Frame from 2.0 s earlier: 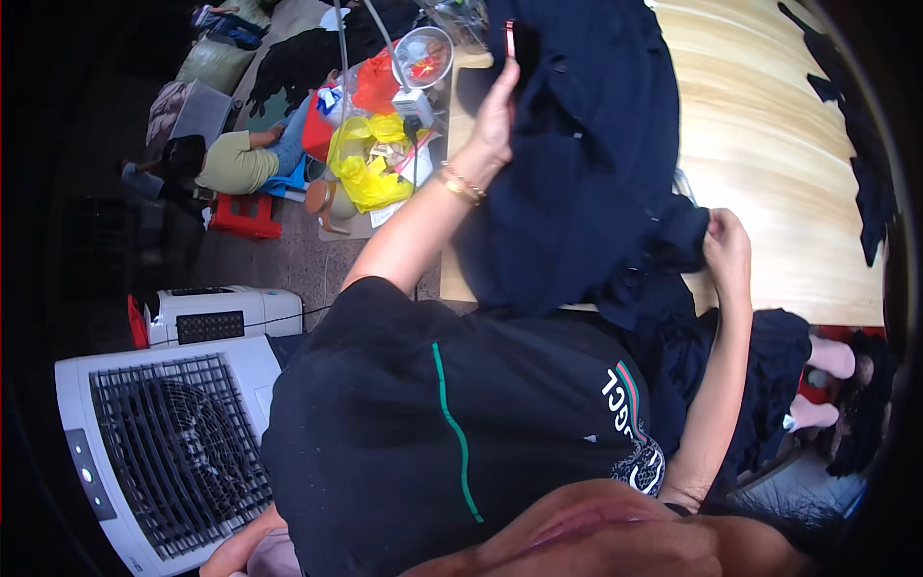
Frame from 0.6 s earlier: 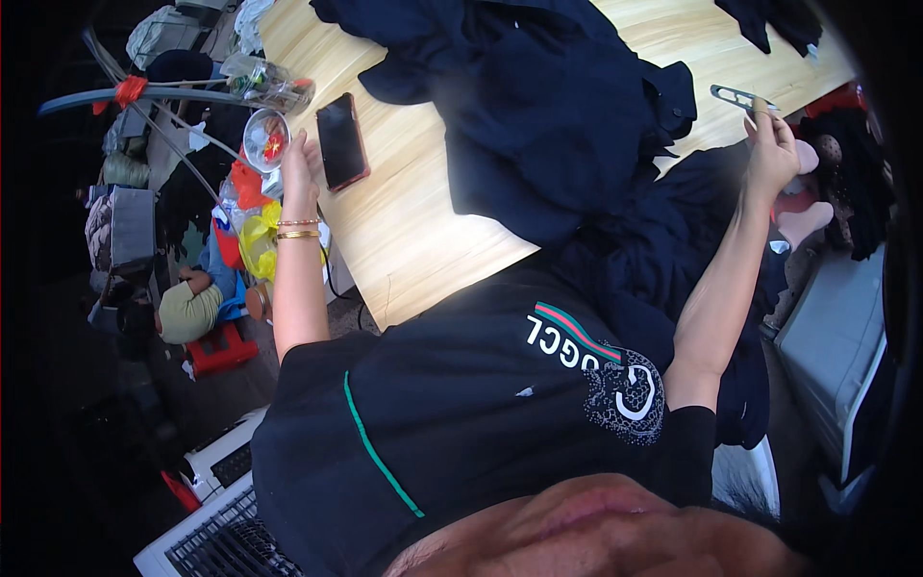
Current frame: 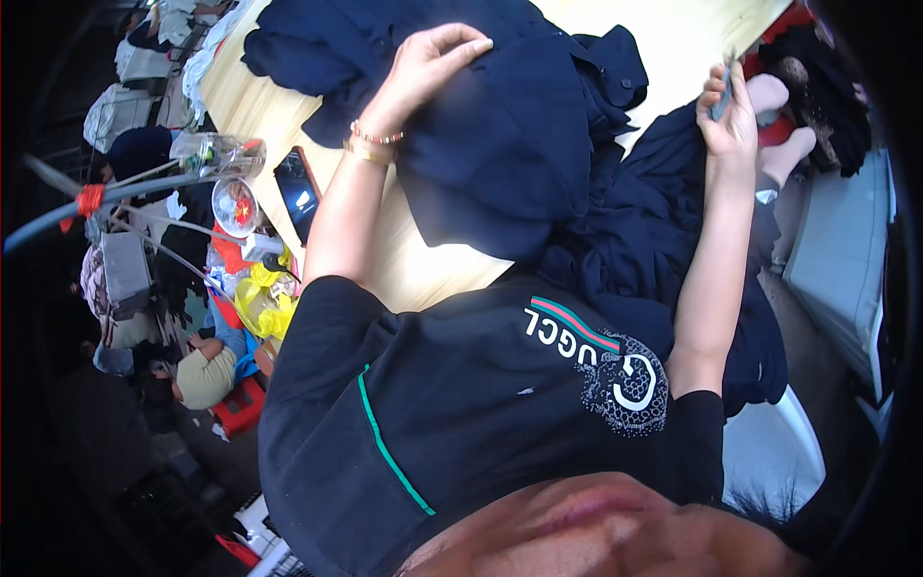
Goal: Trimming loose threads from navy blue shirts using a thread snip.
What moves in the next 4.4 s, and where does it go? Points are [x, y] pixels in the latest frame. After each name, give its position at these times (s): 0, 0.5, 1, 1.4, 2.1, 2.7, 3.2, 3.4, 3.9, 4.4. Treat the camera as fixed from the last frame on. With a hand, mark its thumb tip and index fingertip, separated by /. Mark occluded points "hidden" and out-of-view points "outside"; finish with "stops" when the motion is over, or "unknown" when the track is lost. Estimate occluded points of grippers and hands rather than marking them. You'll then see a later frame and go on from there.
metal thread snip: [724, 87] [581, 57] [546, 75] [551, 66] [535, 39] [481, 46] [483, 44] [516, 51] [543, 15] [425, 34]
navy blue button shirt: [490, 130] [511, 164] [509, 166] [507, 167] [512, 161] [506, 166] [508, 173] [508, 166] [512, 148] [501, 153]
right hand: [735, 70]/[721, 59] [584, 78]/[580, 45] [540, 84]/[541, 37] [543, 87]/[538, 49] [528, 59]/[535, 19] [490, 61]/[474, 29] [492, 53]/[476, 27] [506, 69]/[502, 43] [538, 30]/[533, 14] [431, 51]/[419, 20]

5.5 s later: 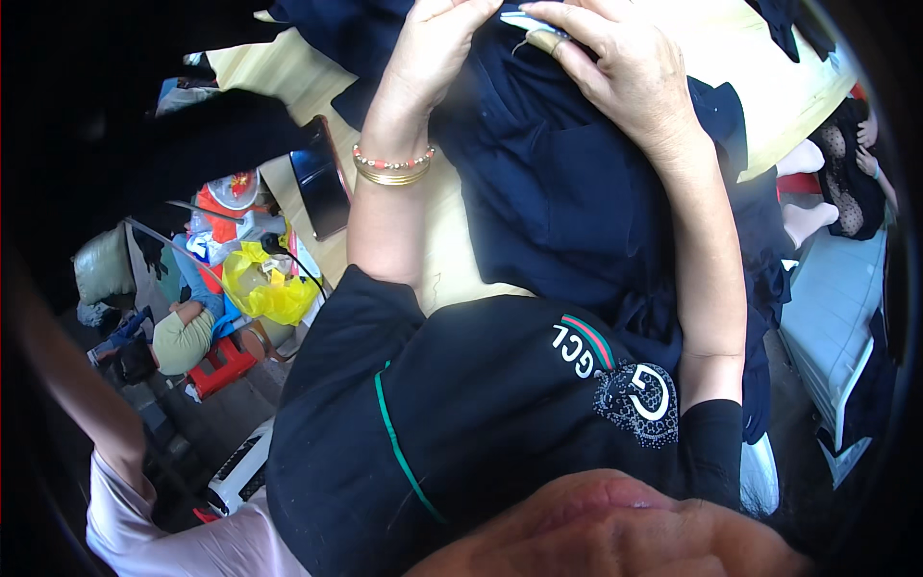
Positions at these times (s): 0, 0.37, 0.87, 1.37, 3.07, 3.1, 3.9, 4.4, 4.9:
metal thread snip: [534, 23] [671, 61] [839, 189] [747, 132] hidden hidden [721, 162] [722, 162] [748, 156]
navy blue button shirt: [555, 173] [635, 170] [645, 173] [477, 132] [607, 216] [610, 215] [608, 210] [609, 209] [597, 194]
left hand: outside [398, 63]/[433, 8] unknown
right hand: [539, 36]/[540, 11] [630, 58]/[644, 24] [818, 165]/[807, 151] [744, 128]/[742, 109] [739, 163]/[739, 120] [740, 162]/[739, 119] [712, 173]/[710, 136] [715, 172]/[713, 137] [735, 164]/[748, 128]

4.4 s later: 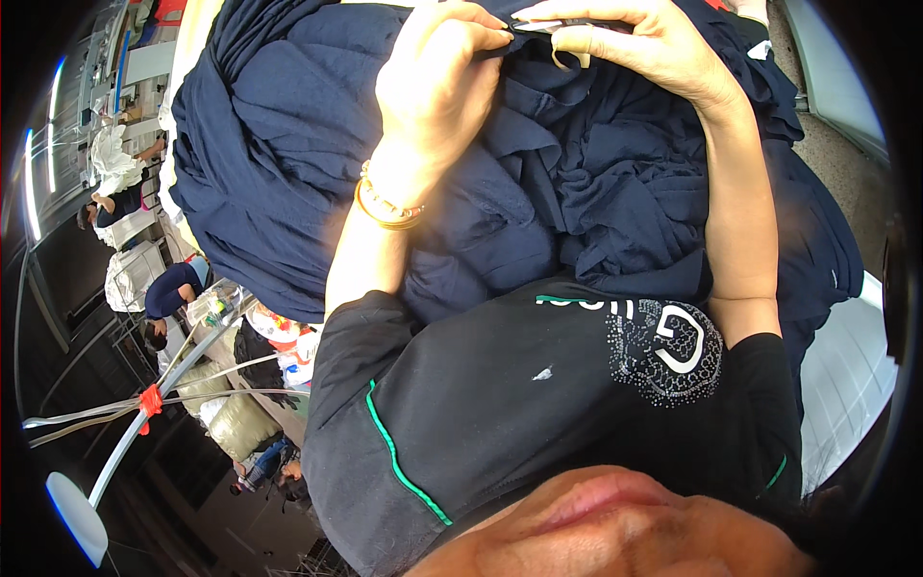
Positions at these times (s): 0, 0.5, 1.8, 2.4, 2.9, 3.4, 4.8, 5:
metal thread snip: [560, 25] outside hidden hidden outside [562, 1] outside outside
navy blue button shirt: [483, 188] [477, 175] [536, 167] [497, 166] [493, 173] [489, 195] [466, 157] [462, 160]
left hand: [482, 46]/[494, 38] [459, 4]/outside outside outside [463, 16]/outside outside outside outside
right hand: [562, 43]/[525, 14] [561, 16]/outside [671, 6]/outside outside [555, 23]/outside [561, 26]/outside outside outside

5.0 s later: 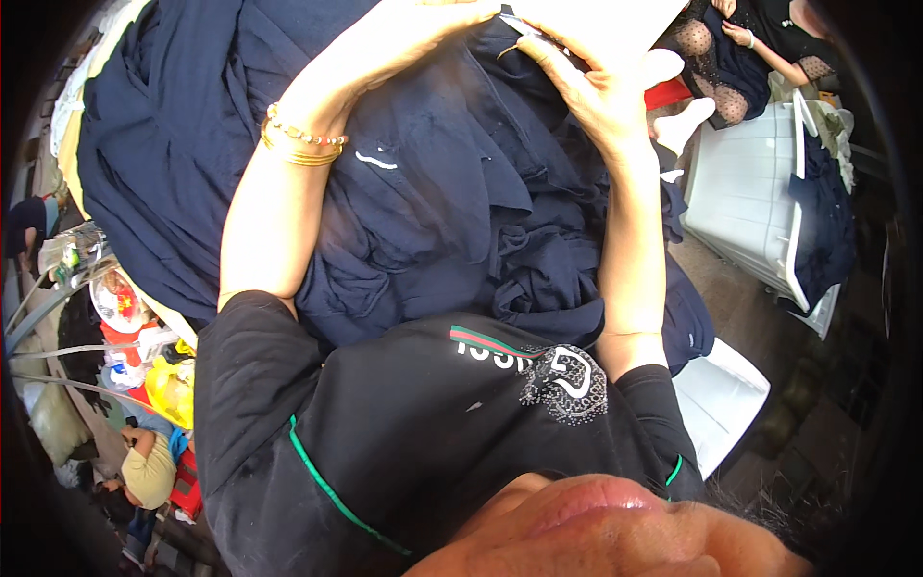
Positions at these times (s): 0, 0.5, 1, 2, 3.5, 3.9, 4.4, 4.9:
metal thread snip: [537, 33] hidden hidden hidden [688, 168] [644, 132] [584, 93] [587, 91]
navy blue button shirt: [425, 180] [392, 189] [320, 182] [387, 193] [523, 216] [459, 183] [445, 200] [443, 209]
left hand: [484, 7]/outside outside unknown
right hand: [527, 47]/[530, 17] [614, 65]/[619, 40] [629, 59]/[635, 30] [612, 74]/[605, 50] [642, 173]/[637, 126] [630, 83]/[622, 66] [564, 123]/[599, 63] [624, 85]/[631, 71]

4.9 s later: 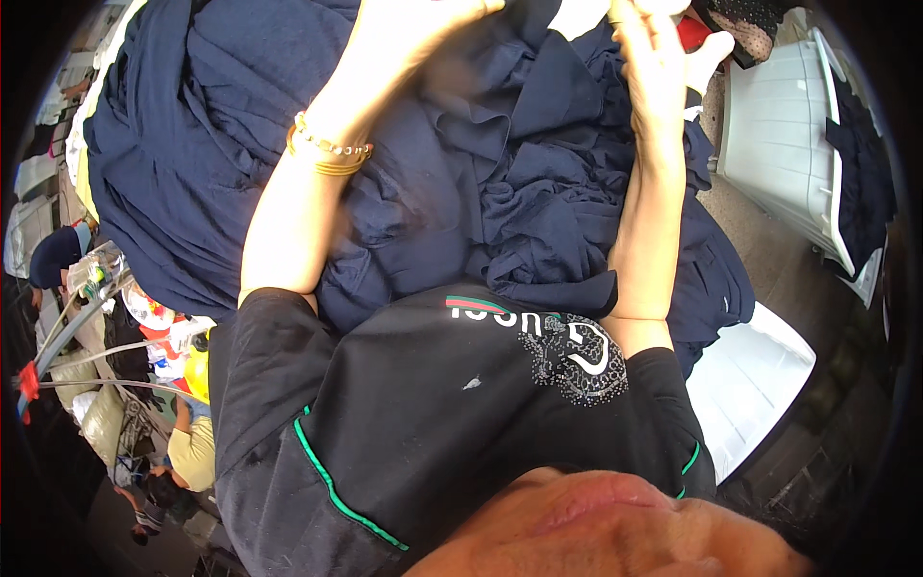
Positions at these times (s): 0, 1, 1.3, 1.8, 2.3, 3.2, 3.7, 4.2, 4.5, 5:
metal thread snip: [554, 20] [563, 16] [572, 17] [586, 19] [522, 25] [540, 12] [497, 9] [454, 10] [444, 0] outside
navy blue button shirt: [425, 173] [435, 165] [423, 167] [414, 159] [418, 162] [410, 165] [385, 157] stops
left hand: [493, 1]/outside outside [512, 19]/[520, 7] outside [467, 8]/[484, 7] [469, 3]/outside [407, 12]/[422, 11] outside outside outside
right hand: [609, 11]/outside [524, 13]/outside [567, 30]/[571, 28] [549, 14]/outside [514, 40]/outside [497, 17]/outside outside [450, 19]/outside [447, 13]/outside [451, 7]/outside

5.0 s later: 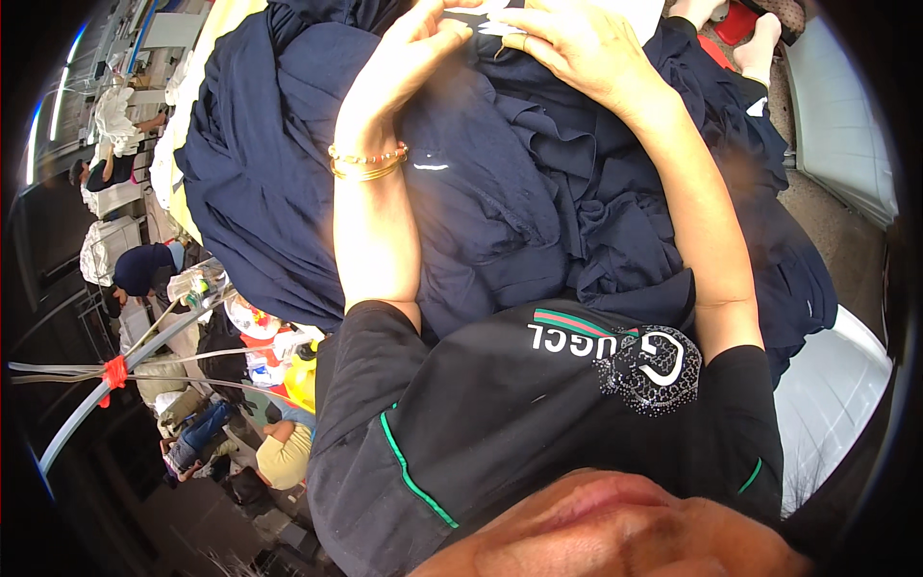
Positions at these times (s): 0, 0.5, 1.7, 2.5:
navy blue button shirt: [483, 180] [482, 185] [425, 185] [465, 183]
right hand: [511, 39]/[503, 16] [501, 33]/[484, 12] outside [525, 62]/[521, 35]

